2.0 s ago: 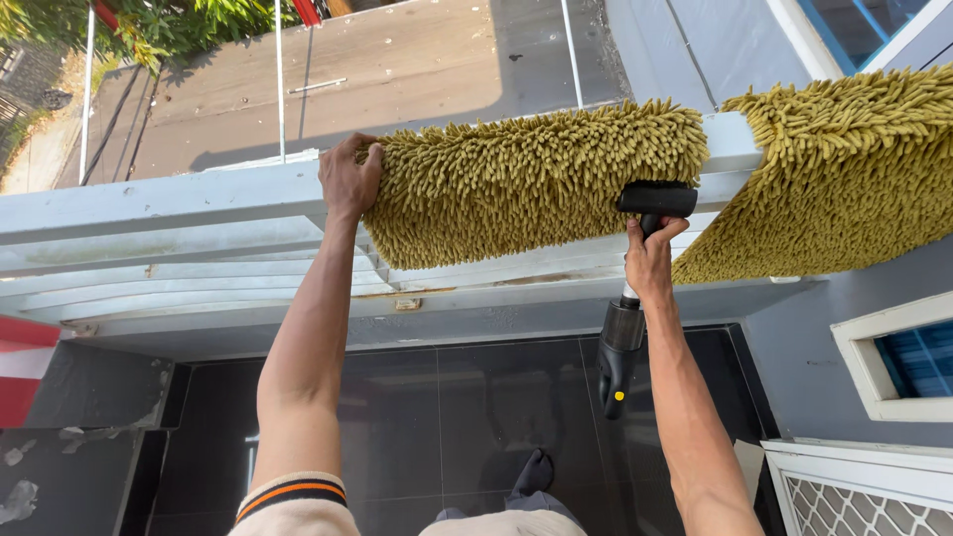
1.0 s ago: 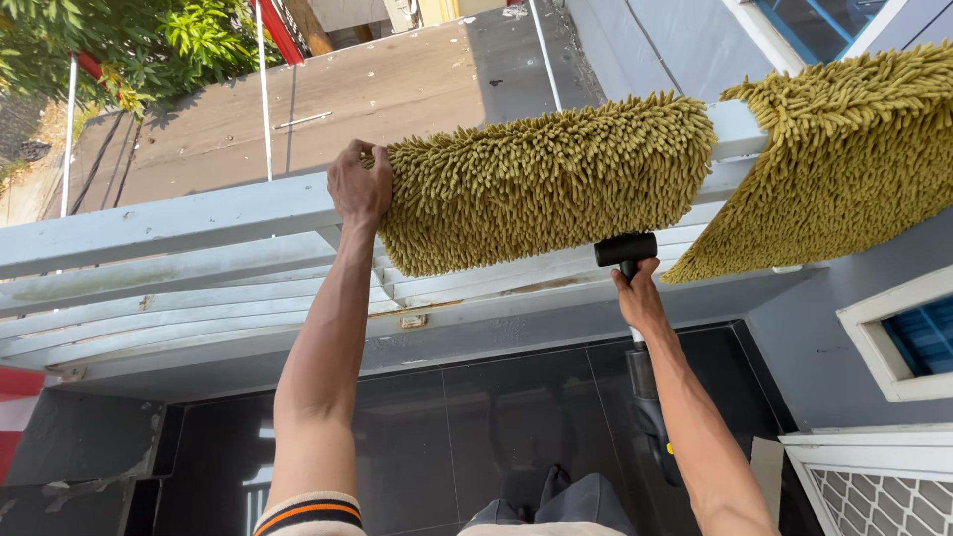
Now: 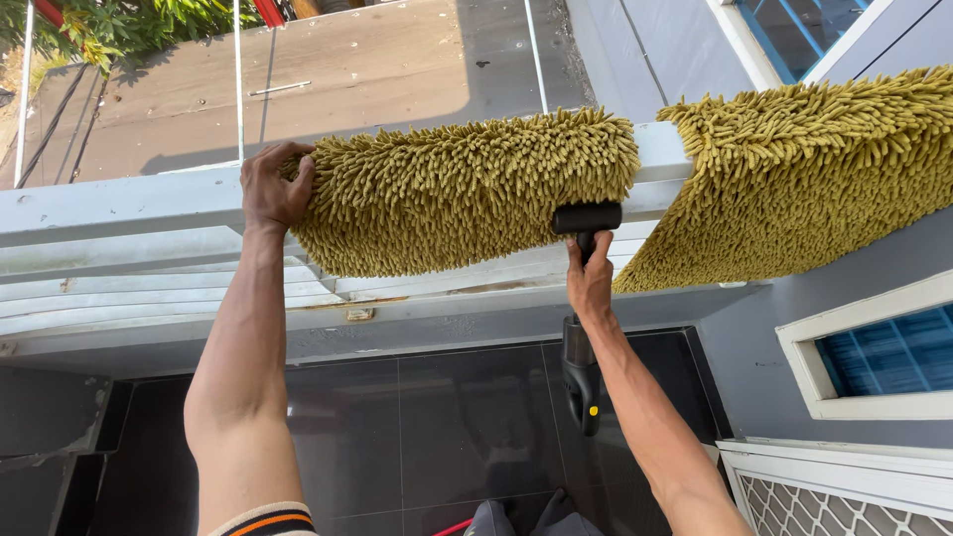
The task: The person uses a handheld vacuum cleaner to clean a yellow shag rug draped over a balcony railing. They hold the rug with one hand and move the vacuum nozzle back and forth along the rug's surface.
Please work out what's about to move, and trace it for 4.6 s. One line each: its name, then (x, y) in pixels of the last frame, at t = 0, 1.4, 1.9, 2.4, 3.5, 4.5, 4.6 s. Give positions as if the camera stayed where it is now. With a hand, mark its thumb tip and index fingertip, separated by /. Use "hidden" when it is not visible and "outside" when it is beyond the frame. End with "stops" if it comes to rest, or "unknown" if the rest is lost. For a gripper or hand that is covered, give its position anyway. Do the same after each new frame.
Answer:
black handheld vacuum cleaner: (581, 317) (593, 346) (573, 304) (572, 357) (531, 341) (491, 338) (492, 310)
left hand: (307, 157)/(310, 149) (298, 150)/(306, 144) (295, 152)/(303, 149) (290, 156)/(301, 154) (312, 146)/(314, 145) (335, 145)/(320, 144) (333, 144)/(320, 144)
right hand: (571, 240)/(587, 239) (572, 278)/(585, 262) (563, 226)/(580, 209) (538, 289)/(548, 271) (498, 279)/(511, 254) (483, 276)/(503, 250) (482, 241)/(501, 219)

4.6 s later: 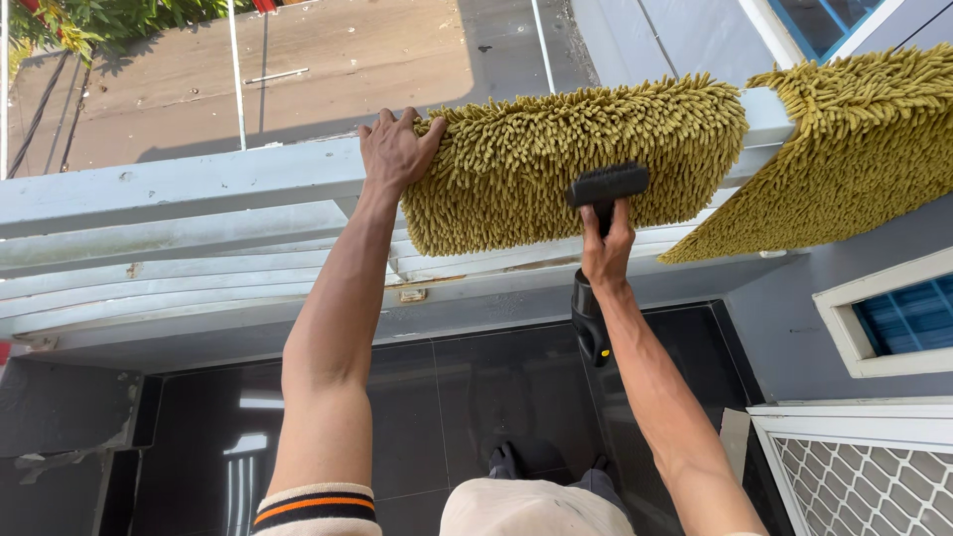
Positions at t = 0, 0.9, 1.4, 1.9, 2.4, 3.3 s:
black handheld vacuum cleaner: (593, 274) (548, 276) (532, 326) (519, 306) (513, 290) (479, 291)
left hand: (439, 121)/(413, 123) (440, 125)/(421, 126) (431, 148)/(426, 128) (432, 148)/(427, 131) stops
right hand: (586, 208)/(599, 188) (538, 220)/(552, 197) (498, 280)/(502, 260) (498, 239)/(516, 213) (484, 237)/(490, 216) (446, 229)/(458, 209)

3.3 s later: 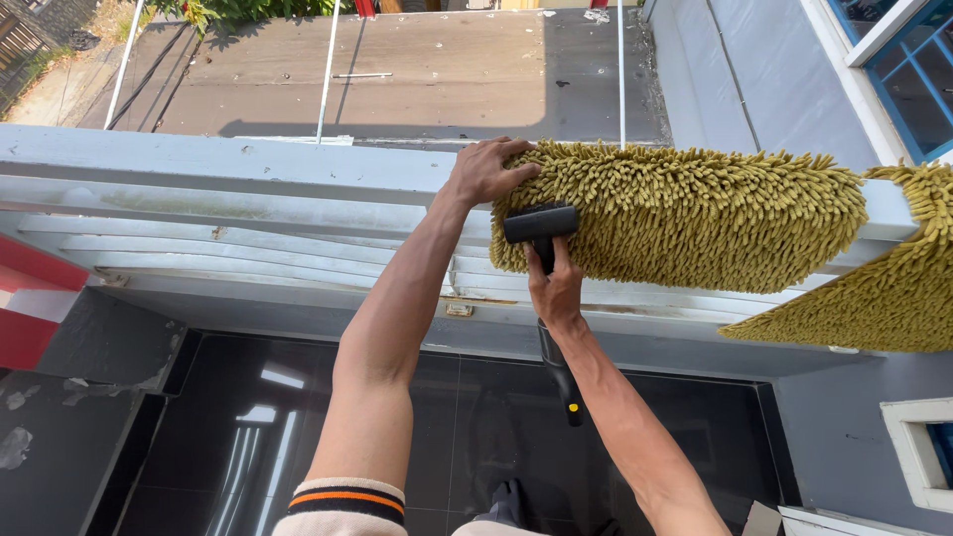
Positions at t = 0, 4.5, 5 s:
right hand: (529, 250)/(544, 232) (530, 259)/(528, 247) (532, 245)/(528, 238)

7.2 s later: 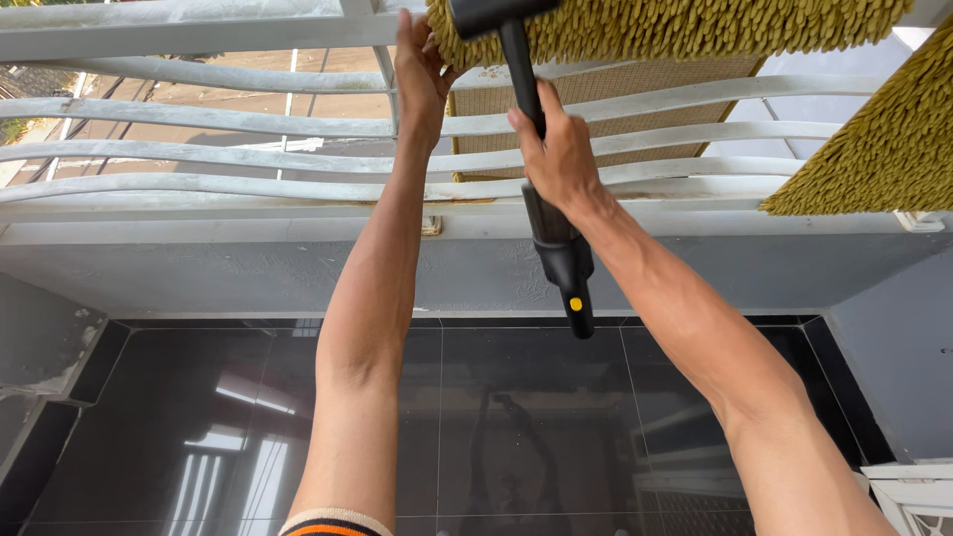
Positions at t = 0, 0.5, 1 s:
black handheld vacuum cleaner: (542, 176) (510, 187) (524, 144)
left hand: (402, 19)/(451, 11) (375, 34)/(441, 17) (382, 28)/(450, 23)
right hand: (511, 112)/(518, 94) (478, 109)/(490, 88) (493, 35)/(503, 16)

